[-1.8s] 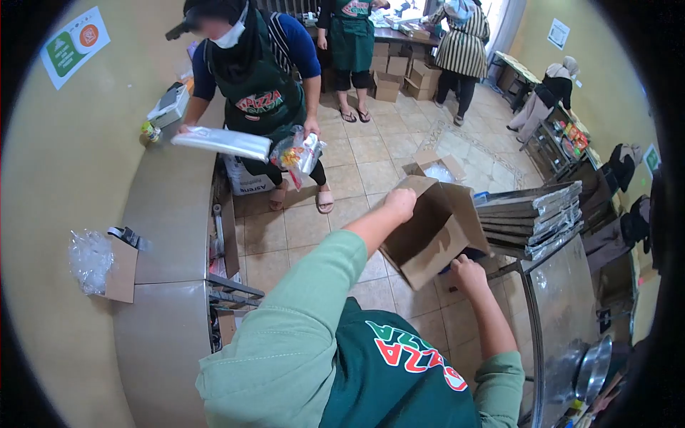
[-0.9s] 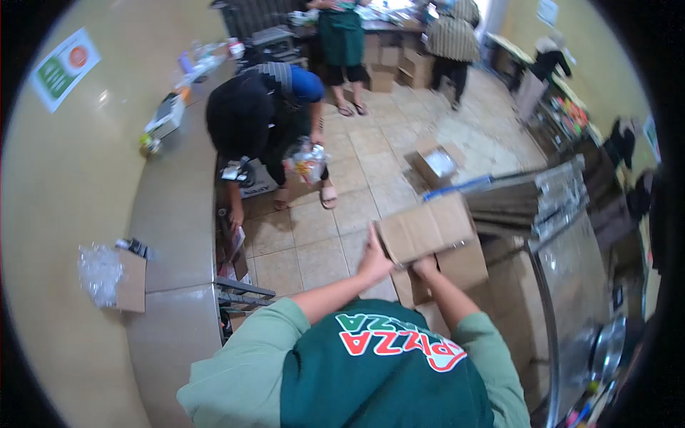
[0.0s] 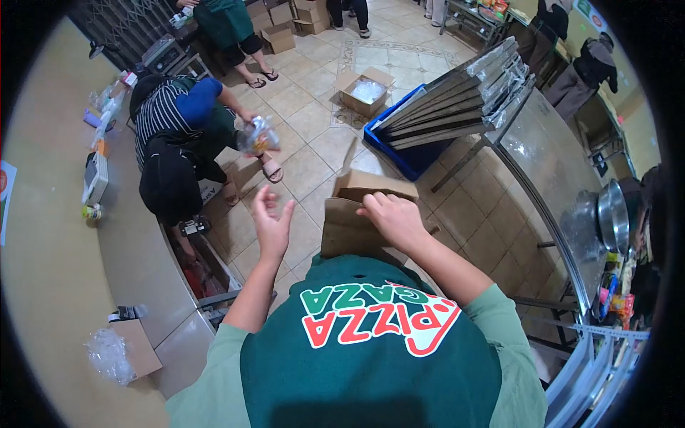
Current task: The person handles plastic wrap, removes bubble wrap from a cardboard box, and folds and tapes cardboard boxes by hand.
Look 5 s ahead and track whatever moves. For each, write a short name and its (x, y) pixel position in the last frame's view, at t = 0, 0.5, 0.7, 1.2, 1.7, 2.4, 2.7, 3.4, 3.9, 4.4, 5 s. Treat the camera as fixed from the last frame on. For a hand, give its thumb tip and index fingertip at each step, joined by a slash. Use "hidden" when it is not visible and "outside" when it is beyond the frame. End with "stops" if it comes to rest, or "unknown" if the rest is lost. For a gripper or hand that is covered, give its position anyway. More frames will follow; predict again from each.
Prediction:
brown cardboard box: (367, 212) (378, 216) (378, 216) (365, 219) (356, 199) (407, 171) (417, 166) (396, 166) (406, 192) (399, 169) (372, 123)
left hand: (296, 204)/(278, 192) (363, 273)/(369, 263) (368, 277)/(375, 272) (383, 282)/(386, 275) (315, 251)/(316, 244) (331, 186)/(331, 180) (334, 176)/(336, 171) (299, 175)/(303, 172) (305, 192)/(303, 185) (364, 157)/(338, 104) (263, 153)/(281, 149)
right hand: (361, 213)/(374, 208) (403, 259)/(405, 260) (410, 256)/(406, 256) (360, 266)/(351, 260) (361, 219)/(355, 209) (416, 160)/(427, 171) (431, 151)/(440, 167) (399, 160)/(411, 174) (481, 114)/(478, 145) (374, 49)/(377, 72) (512, 73)/(497, 69)

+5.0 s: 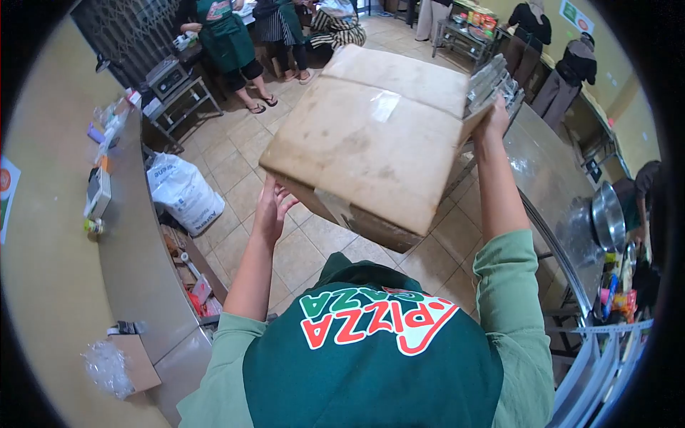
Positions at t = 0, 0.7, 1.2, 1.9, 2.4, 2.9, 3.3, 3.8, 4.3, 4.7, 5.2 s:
brown cardboard box: (369, 144) (376, 135) (380, 163) (385, 186) (380, 180) (393, 181) (394, 185) (388, 192) (395, 154) (398, 177) (363, 172)
left hand: (269, 173)/(285, 170) (309, 167)/(287, 143) (324, 169)/(311, 155) (321, 192)/(319, 195) (308, 198)/(305, 195) (309, 219)/(312, 217) (309, 217)/(311, 217) (315, 216)/(319, 224) (328, 220)/(350, 229) (334, 192)/(374, 193) (322, 186)/(347, 178)
right hand: (496, 90)/(483, 87) (492, 110)/(482, 112) (496, 151)/(490, 159) (514, 175)/(504, 188) (533, 172)/(519, 191) (511, 177)/(491, 208) (508, 180)/(486, 213) (516, 170)/(501, 193) (488, 173)/(475, 161) (464, 199)/(447, 190) (428, 222)/(413, 215)

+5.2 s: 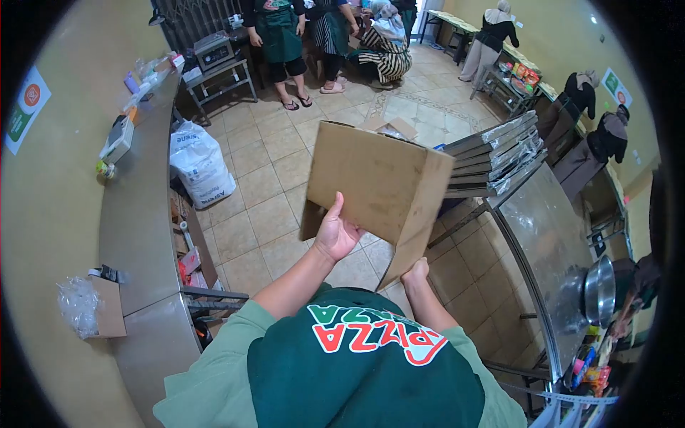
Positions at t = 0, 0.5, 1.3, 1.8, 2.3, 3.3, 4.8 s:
brown cardboard box: (375, 190) (342, 213) (339, 232) (279, 189) (226, 176) (256, 105) (272, 49)
left hand: (333, 192)/(358, 191) (326, 213)/(326, 206) (334, 243)/(331, 243) (275, 205)/(276, 208) (223, 191)/(228, 194) (258, 110)/(258, 117) (267, 52)/(268, 57)
right hand: (423, 254)/(411, 244) (436, 221)/(434, 219) (380, 243)/(375, 232) (320, 200)/(307, 189) (261, 182)/(249, 172) (285, 97)/(274, 93) (288, 53)/(284, 48)

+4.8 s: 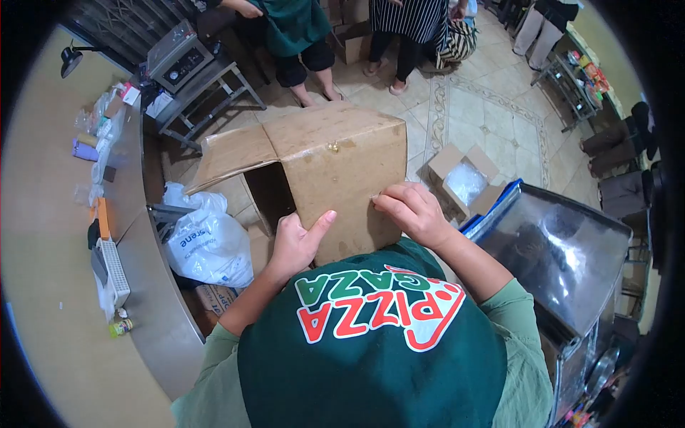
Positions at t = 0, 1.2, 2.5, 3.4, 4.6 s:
brown cardboard box: (334, 180) (389, 23) (474, 20) (516, 34) (590, 85)
left hand: (331, 214)/(329, 210) (382, 32)/(380, 39) (467, 19)/(464, 23) (516, 29)/(514, 33) (587, 75)/(588, 87)
right hand: (390, 212)/(379, 198) (424, 46)/(418, 34) (485, 43)/(488, 39) (524, 44)/(526, 42) (593, 88)/(595, 87)

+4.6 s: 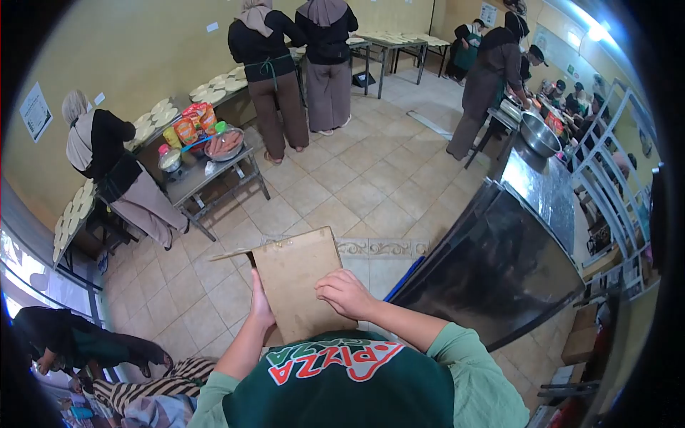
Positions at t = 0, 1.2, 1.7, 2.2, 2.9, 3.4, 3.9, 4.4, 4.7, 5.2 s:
brown cardboard box: (300, 284) (356, 126) (364, 95) (374, 83) (406, 68) (410, 57) (425, 51) (448, 56) stops
strip of clear tape: hidden (378, 99) (378, 74) hidden hidden hidden hidden hidden hidden hidden
left hand: (264, 269)/(292, 270) (345, 140)/(352, 155) (358, 97)/(367, 105) (381, 88)/(386, 95) (392, 62)/(393, 70) (398, 54)/(398, 60) (411, 42)/(414, 50) (438, 49)/(439, 52) (438, 53)/(437, 56) (444, 49)/(444, 52)
right hand: (324, 298)/(321, 294) (361, 114)/(363, 113) (369, 88)/(369, 83) (384, 73)/(384, 74) (416, 61)/(417, 62) (422, 49)/(423, 50) (443, 55)/(442, 56) (466, 64)/(465, 65) (462, 63)/(461, 64) (451, 60)/(451, 61)

